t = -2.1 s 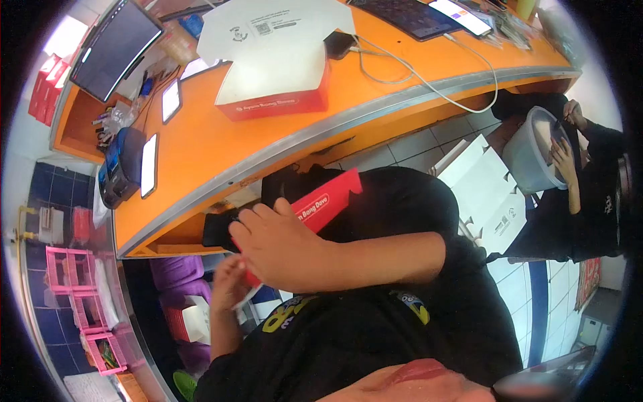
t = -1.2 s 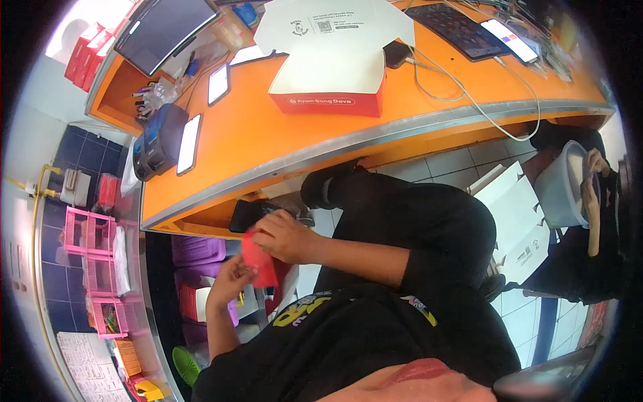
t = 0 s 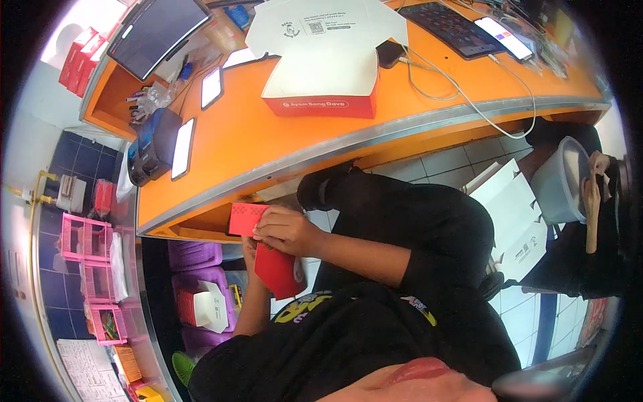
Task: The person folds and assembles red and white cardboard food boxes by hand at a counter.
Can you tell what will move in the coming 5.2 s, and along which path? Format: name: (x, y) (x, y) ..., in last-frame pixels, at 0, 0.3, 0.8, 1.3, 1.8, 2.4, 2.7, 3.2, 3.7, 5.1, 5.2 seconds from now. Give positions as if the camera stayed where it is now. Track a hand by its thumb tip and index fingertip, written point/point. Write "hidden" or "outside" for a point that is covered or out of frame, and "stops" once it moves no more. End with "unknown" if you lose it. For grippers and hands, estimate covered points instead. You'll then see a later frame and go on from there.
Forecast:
red and white cardboard food box: (269, 251) (259, 235) (296, 244) (293, 252) (263, 252) (238, 238) (283, 255) (264, 243) (261, 253) (306, 237) (311, 236)
left hand: (264, 233)/(255, 217) (263, 244)/(262, 221) (328, 276)/(328, 266) (328, 276)/(332, 265) (242, 231)/(249, 222) (254, 240)/(258, 227) (270, 266)/(277, 249) (242, 241)/(229, 222) (248, 249)/(242, 230) (283, 252)/(263, 220) (287, 250)/(268, 219)
right hand: (262, 242)/(259, 235) (263, 238)/(263, 227) (281, 226)/(280, 188) (286, 232)/(268, 205) (258, 240)/(248, 240) (263, 252)/(255, 223) (272, 228)/(268, 210) (271, 206)/(279, 204) (265, 244)/(269, 232) (359, 201)/(357, 186) (354, 208)/(350, 186)

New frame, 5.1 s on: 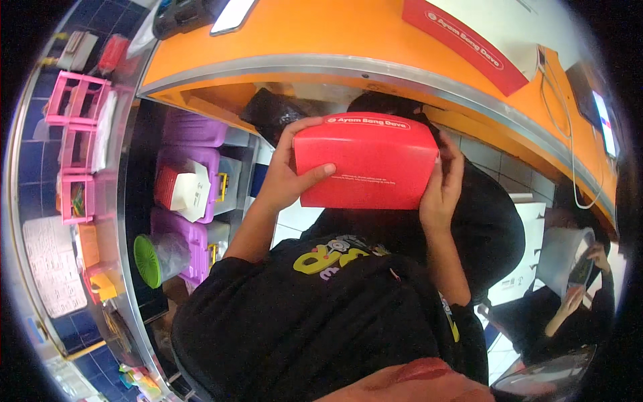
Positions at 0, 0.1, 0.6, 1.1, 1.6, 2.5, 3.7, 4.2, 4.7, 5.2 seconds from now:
red and white cardboard food box: (482, 25) (482, 25) (482, 25) (482, 25) (482, 25) (482, 25) (437, 50) (423, 53) (454, 69) (472, 59)
red and white cardboard food box: (366, 163) (374, 167) (361, 191) (487, 171) outside outside (425, 14) (417, 18) outside outside
left hand: (334, 169)/(319, 120) (341, 169)/(331, 122) (340, 180)/(330, 151) (396, 83)/(419, 123) unknown
right hand: (439, 157)/(441, 139) (436, 161)/(439, 136) (407, 191)/(427, 181) outside/(556, 350) unknown

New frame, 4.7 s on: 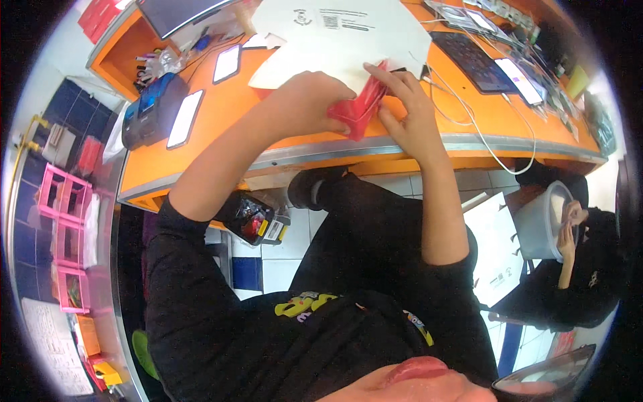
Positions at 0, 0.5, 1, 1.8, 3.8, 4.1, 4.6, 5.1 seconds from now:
red and white cardboard food box: (352, 127) (361, 110) (422, 115) (508, 138) (331, 102) stops
red and white cardboard food box: (327, 65) (329, 53) (374, 107) (486, 92) (322, 64) stops
red and white cardboard food box: (494, 249) (494, 249) (494, 249) (494, 249) (505, 256) (505, 264) (519, 262) (464, 234)
left hand: (343, 129)/(346, 107) (362, 110)/(357, 93) (461, 70)/(431, 38) (448, 152)/(464, 113) (378, 274)/(379, 267) (379, 274)/(381, 269) (380, 273)/(383, 267) (387, 261)/(386, 243)
right hand: (383, 104)/(373, 70) (387, 99)/(395, 59) (446, 100)/(420, 68) (539, 150)/(506, 96) (480, 229)/(481, 239) (485, 236)/(484, 245) (523, 280)/(525, 274) (507, 280)/(498, 269)

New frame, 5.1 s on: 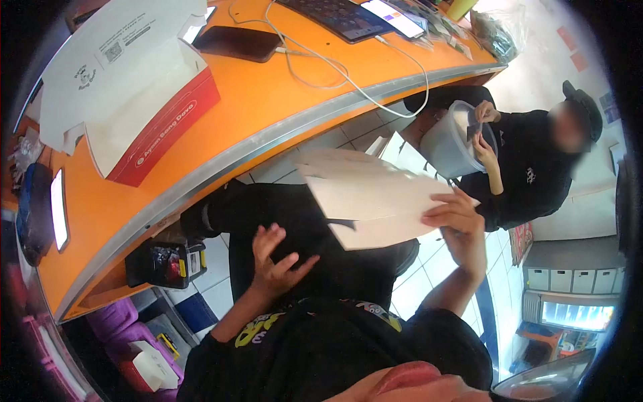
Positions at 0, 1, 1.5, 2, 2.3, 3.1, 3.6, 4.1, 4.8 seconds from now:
red and white cardboard food box: (377, 199) (178, 287) (197, 242) (221, 239) (223, 236) (177, 308) (180, 308) (149, 317) (186, 290)
left hand: (309, 258)/(297, 246) (189, 327)/(180, 301) (204, 308)/(197, 283) (204, 307)/(198, 284) (187, 309)/(180, 289) (183, 369)/(167, 344) (150, 337)/(142, 319) (146, 332)/(135, 320) (157, 288)/(156, 274)
right hand: (443, 225)/(429, 221) (172, 358)/(150, 326) (182, 327)/(166, 303) (200, 306)/(188, 288) (184, 303)/(169, 277) (155, 349)/(142, 338) (184, 354)/(170, 338) (190, 340)/(161, 335) (175, 297)/(155, 273)

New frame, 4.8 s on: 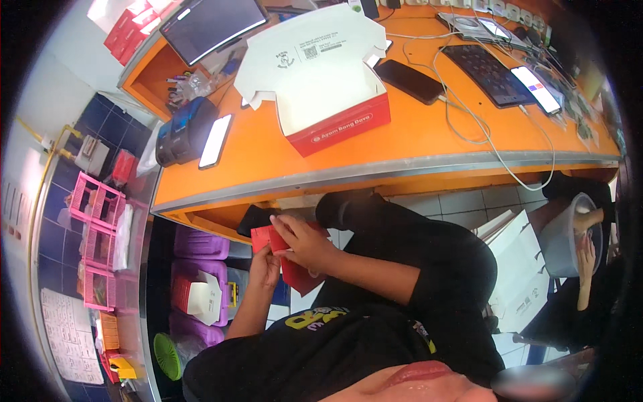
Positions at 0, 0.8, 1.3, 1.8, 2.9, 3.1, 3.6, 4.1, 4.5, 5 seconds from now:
red and white cardboard food box: (289, 257) (268, 242) (302, 247) (310, 262) (273, 249) (274, 250) (294, 268) (286, 274) (279, 257) (279, 268)
left hand: (266, 243)/(271, 233) (276, 243)/(275, 231) (307, 276)/(311, 270) (325, 292)/(331, 285) (281, 249)/(285, 241) (290, 255)/(297, 247) (269, 280)/(283, 268) (266, 278)/(277, 268) (271, 254)/(266, 238) (269, 261)/(265, 249)
right hand: (280, 253)/(277, 227) (287, 253)/(287, 242) (298, 231)/(305, 208) (317, 248)/(311, 229) (296, 261)/(287, 239) (295, 264)/(291, 233) (300, 241)/(290, 225) (293, 245)/(300, 243) (292, 249)/(298, 242) (284, 261)/(284, 255)

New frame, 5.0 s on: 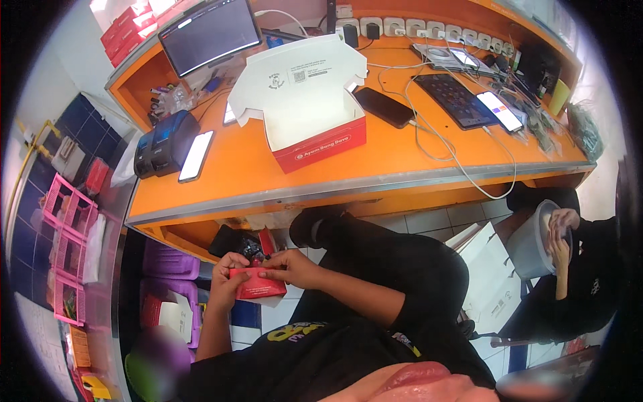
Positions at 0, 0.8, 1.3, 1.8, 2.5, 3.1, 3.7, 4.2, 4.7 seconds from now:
red and white cardboard food box: (323, 148) (323, 148) (323, 148) (323, 148) (323, 148) (313, 178) (320, 157) stops
red and white cardboard food box: (309, 111) (309, 111) (309, 111) (309, 111) (309, 111) (321, 134) (328, 144) stops
red and white cardboard food box: (258, 281) (316, 241) (323, 251) (324, 261) (329, 272) (496, 225) (314, 112) (330, 107) (339, 96)
left hand: (248, 275)/(245, 263) (288, 249)/(269, 217) (292, 250)/(278, 223) (290, 262)/(279, 236) (255, 279)/(269, 245) (276, 160)/(277, 145) (246, 55)/(283, 47) (282, 84)/(281, 77) (284, 78)/(289, 79)
right hand: (263, 275)/(262, 269) (361, 230)/(366, 200) (350, 246)/(362, 229) (352, 244)/(364, 236) (395, 247)/(387, 261) (551, 305)/(533, 300) (361, 138)/(366, 127) (400, 107)/(404, 65) (393, 90)/(389, 64)

